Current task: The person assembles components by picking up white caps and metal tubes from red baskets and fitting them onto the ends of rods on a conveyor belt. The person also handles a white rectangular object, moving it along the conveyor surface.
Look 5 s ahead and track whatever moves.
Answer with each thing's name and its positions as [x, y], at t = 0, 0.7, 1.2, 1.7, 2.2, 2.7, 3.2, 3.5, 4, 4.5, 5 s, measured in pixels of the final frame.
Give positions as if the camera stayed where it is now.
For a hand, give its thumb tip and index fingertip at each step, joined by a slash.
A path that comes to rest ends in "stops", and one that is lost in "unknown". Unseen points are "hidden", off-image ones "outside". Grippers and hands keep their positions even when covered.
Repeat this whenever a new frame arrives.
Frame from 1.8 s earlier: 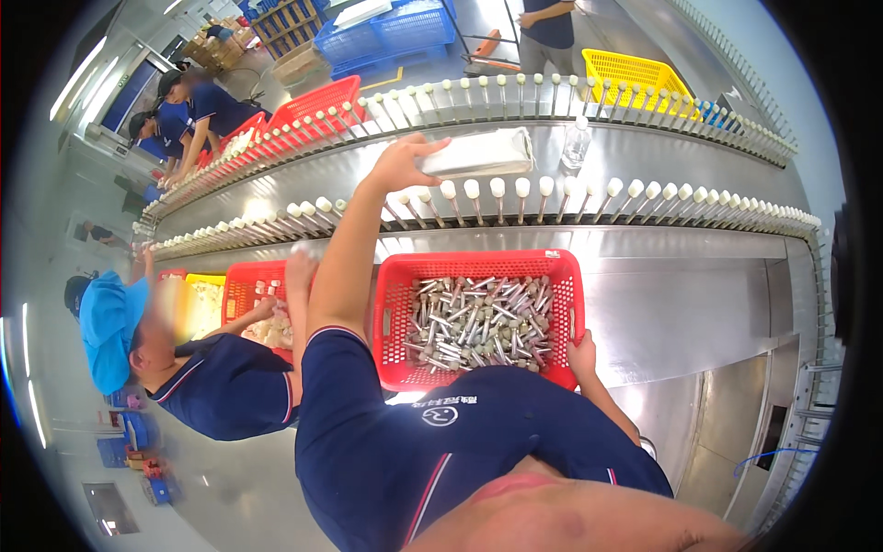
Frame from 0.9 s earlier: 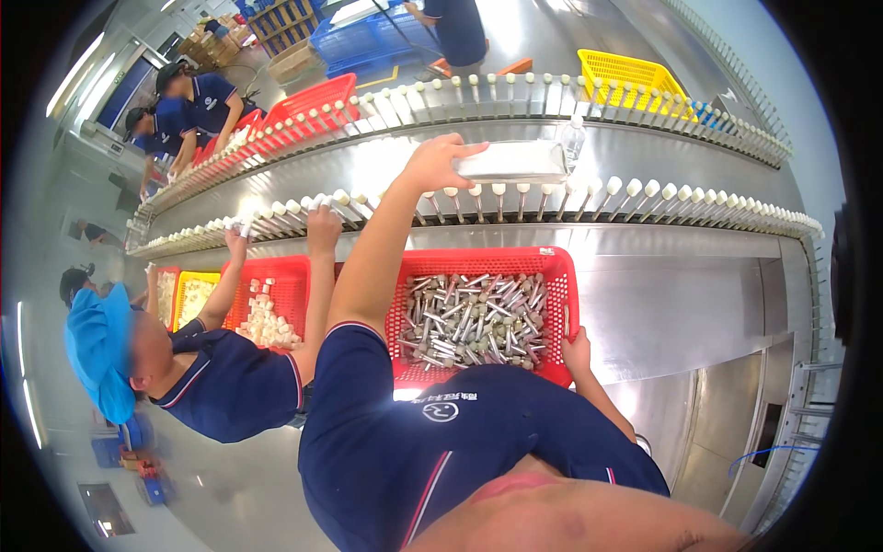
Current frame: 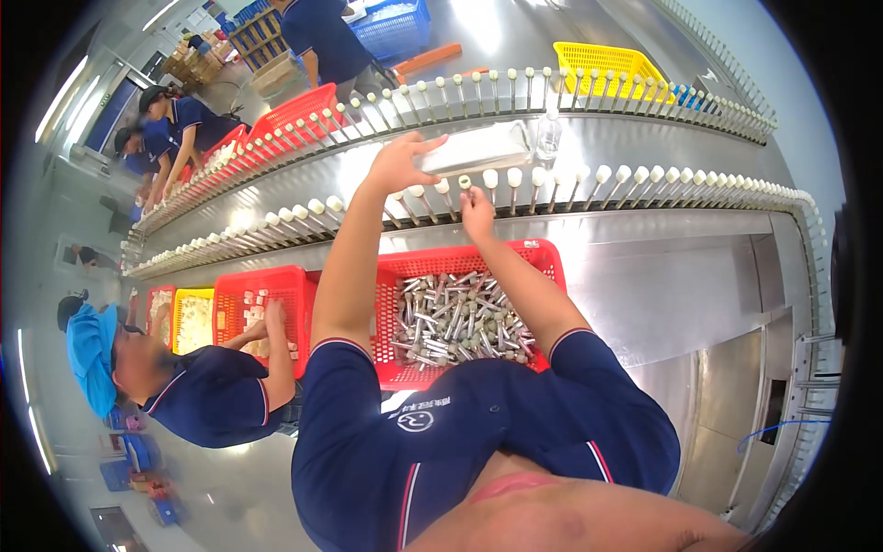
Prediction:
white rectangular block: [472, 150] [477, 171] [502, 168] [502, 167] [509, 169] [496, 163] [489, 154] [491, 168] [488, 165] [494, 166] [502, 164]
metal tube: [466, 189] [528, 223] hidden hidden hidden hidden hidden hidden hidden hidden hidden
left hand: [436, 184]/[448, 141] [442, 199]/[451, 159] [464, 193]/[474, 155] [460, 190]/[475, 149] [472, 194]/[486, 154] [458, 191]/[471, 149] [450, 186]/[462, 145] [454, 196]/[465, 156] [453, 194]/[464, 153] [458, 193]/[468, 152] [466, 192]/[479, 153]
right hand: [462, 196]/[467, 189] [517, 225]/[518, 220] [529, 307]/[524, 293] [539, 310]/[546, 282] [550, 309]/[555, 286] stops

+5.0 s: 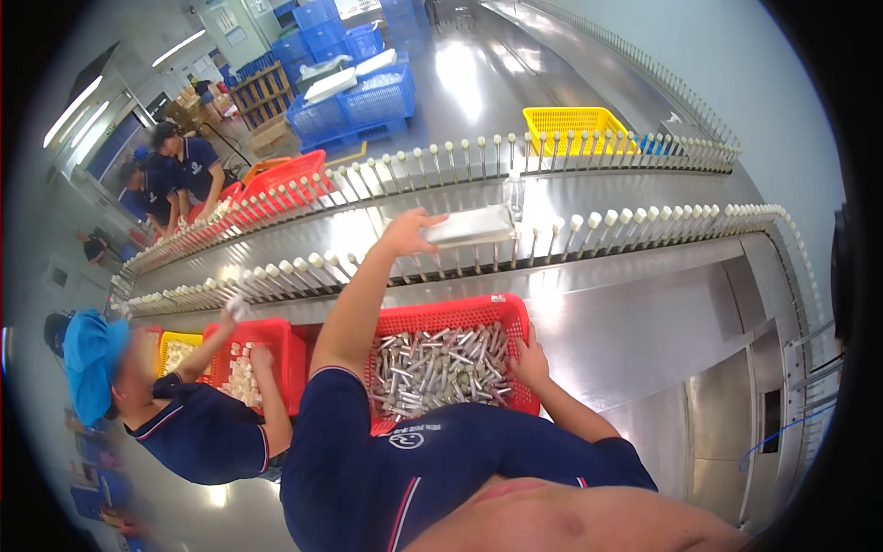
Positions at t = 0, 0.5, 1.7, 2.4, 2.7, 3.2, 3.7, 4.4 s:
white rectangular block: [465, 226] [450, 224] [452, 210] [443, 226] [446, 211] [442, 222] stops
left hand: [433, 252]/[445, 217] [418, 253]/[430, 218] [419, 240]/[429, 201] [415, 252]/[423, 215] stops

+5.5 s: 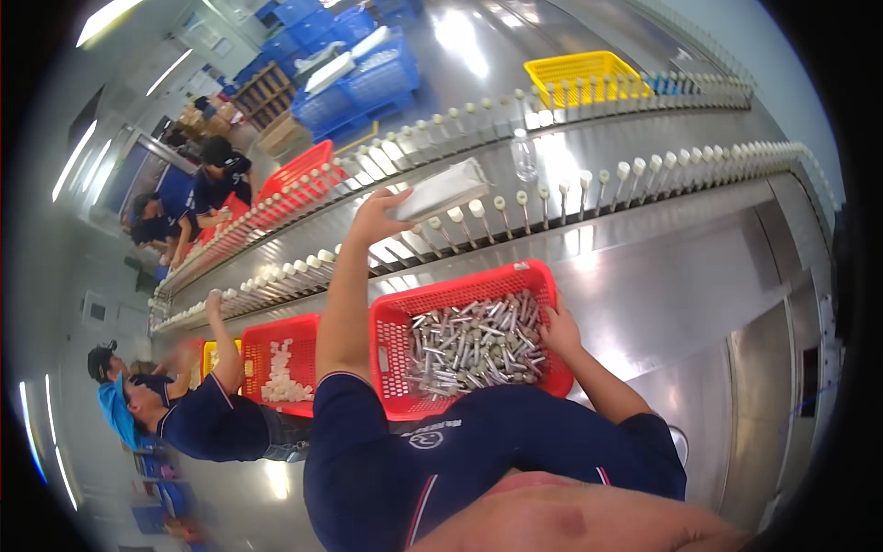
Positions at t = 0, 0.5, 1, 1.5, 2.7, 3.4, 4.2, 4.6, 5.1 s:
white rectangular block: [440, 190] [455, 208] [470, 211] [499, 204] [535, 171] [521, 152] [587, 167] [593, 147] [571, 151]
bunch of metal tubes: hidden hidden [621, 168] [646, 183] [730, 156] [601, 244] hidden hidden hidden
small white cap: hidden [572, 242] hidden hidden hidden hidden [598, 210] hidden hidden
left hand: [412, 229]/[414, 192] [427, 236]/[430, 200] [437, 237]/[445, 203] [467, 231]/[476, 197] [512, 197]/[513, 162] [497, 184]/[496, 150] [561, 187]/[564, 154] [503, 270]/[499, 253] [382, 405]/[353, 401]
right hand: [545, 326]/[546, 310] [570, 249]/[575, 235] [613, 163]/[622, 167] [629, 179]/[636, 179] [722, 154]/[722, 158] [594, 240]/[596, 231] [585, 212]/[584, 183] [592, 173]/[580, 133] [573, 177]/[556, 138]

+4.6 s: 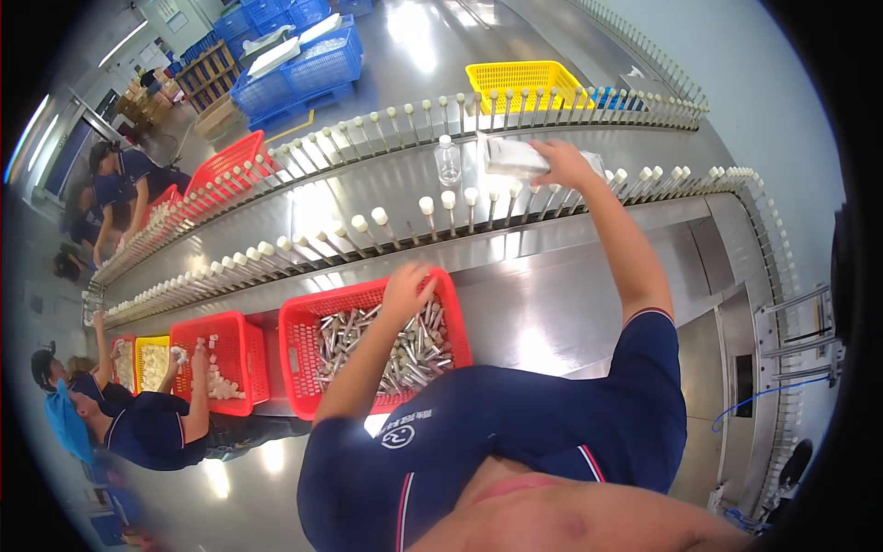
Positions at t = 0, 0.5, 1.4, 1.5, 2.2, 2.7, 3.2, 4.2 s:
white rectangular block: [538, 160] [514, 161] [469, 164] [461, 169] [448, 171] [444, 169] [436, 170] [411, 190]
left hand: [433, 282]/[429, 264] [318, 407]/[290, 405] [318, 394]/[291, 399] [318, 394]/[291, 400] [311, 397]/[286, 405] [312, 396]/[290, 397] [315, 390]/[293, 397] [329, 395]/[299, 399]
right hand: [534, 187]/[526, 143] [513, 189]/[500, 146] [476, 188]/[462, 148] [465, 195]/[449, 156] [451, 194]/[434, 153] [450, 197]/[435, 156] [445, 201]/[431, 159] [408, 210]/[392, 173]

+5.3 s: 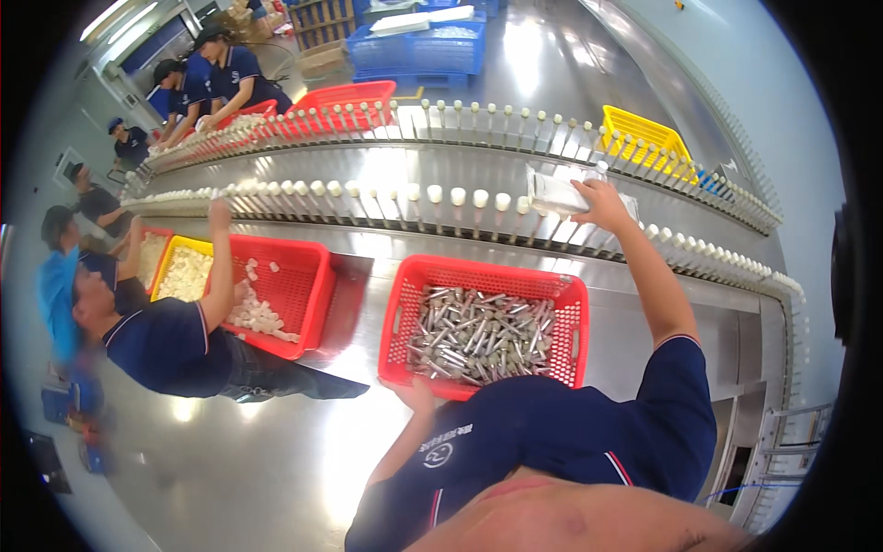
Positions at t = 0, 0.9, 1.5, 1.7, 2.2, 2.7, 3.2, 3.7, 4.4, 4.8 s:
left hand: [413, 380]/[377, 376] [414, 381]/[380, 377] [416, 376]/[385, 371] [414, 378]/[381, 372] [415, 380]/[383, 376] [413, 378]/[380, 374] [417, 376]/[384, 371] [418, 378]/[383, 374] [405, 354]/[375, 350] [396, 349]/[368, 346]
right hand: [575, 222]/[574, 183] [572, 218]/[568, 176] [585, 213]/[583, 170] [583, 217]/[581, 175] [592, 216]/[593, 177] [591, 225]/[591, 185] [593, 228]/[591, 189] [581, 229]/[579, 189] [579, 234]/[581, 196] [575, 225]/[576, 189]

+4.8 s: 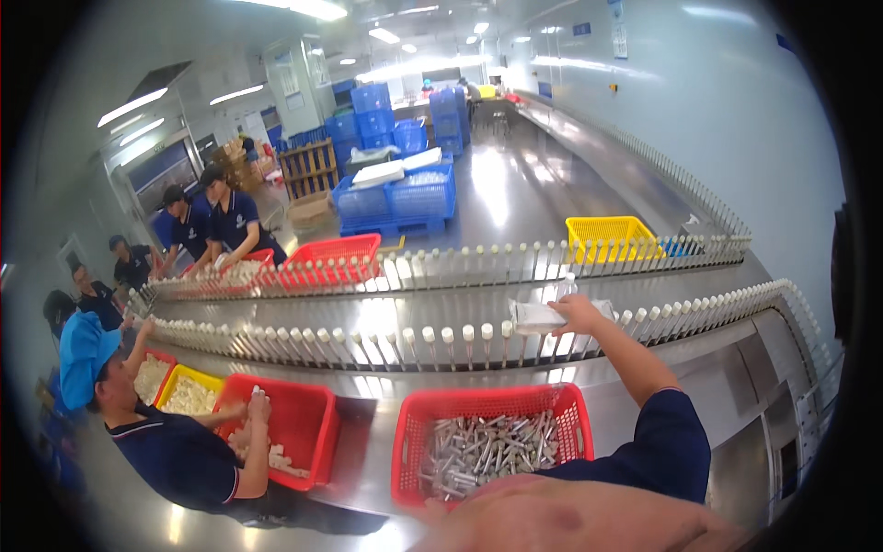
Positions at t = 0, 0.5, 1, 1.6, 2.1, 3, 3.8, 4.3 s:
white rectangular block: [557, 317] [560, 312] [554, 315] [536, 318] [508, 304] [464, 311] [485, 320] [475, 319]
left hand: [406, 480]/[378, 479] [399, 481]/[374, 479] [393, 481]/[371, 478] [376, 485]/[358, 480] [207, 432]/[248, 390] unknown
right hand: [554, 337]/[549, 305] [557, 334]/[550, 300] [550, 339]/[545, 305] [531, 340]/[526, 307] [512, 329]/[504, 295] [464, 335]/[460, 302] [480, 340]/[477, 306] [474, 341]/[469, 307]

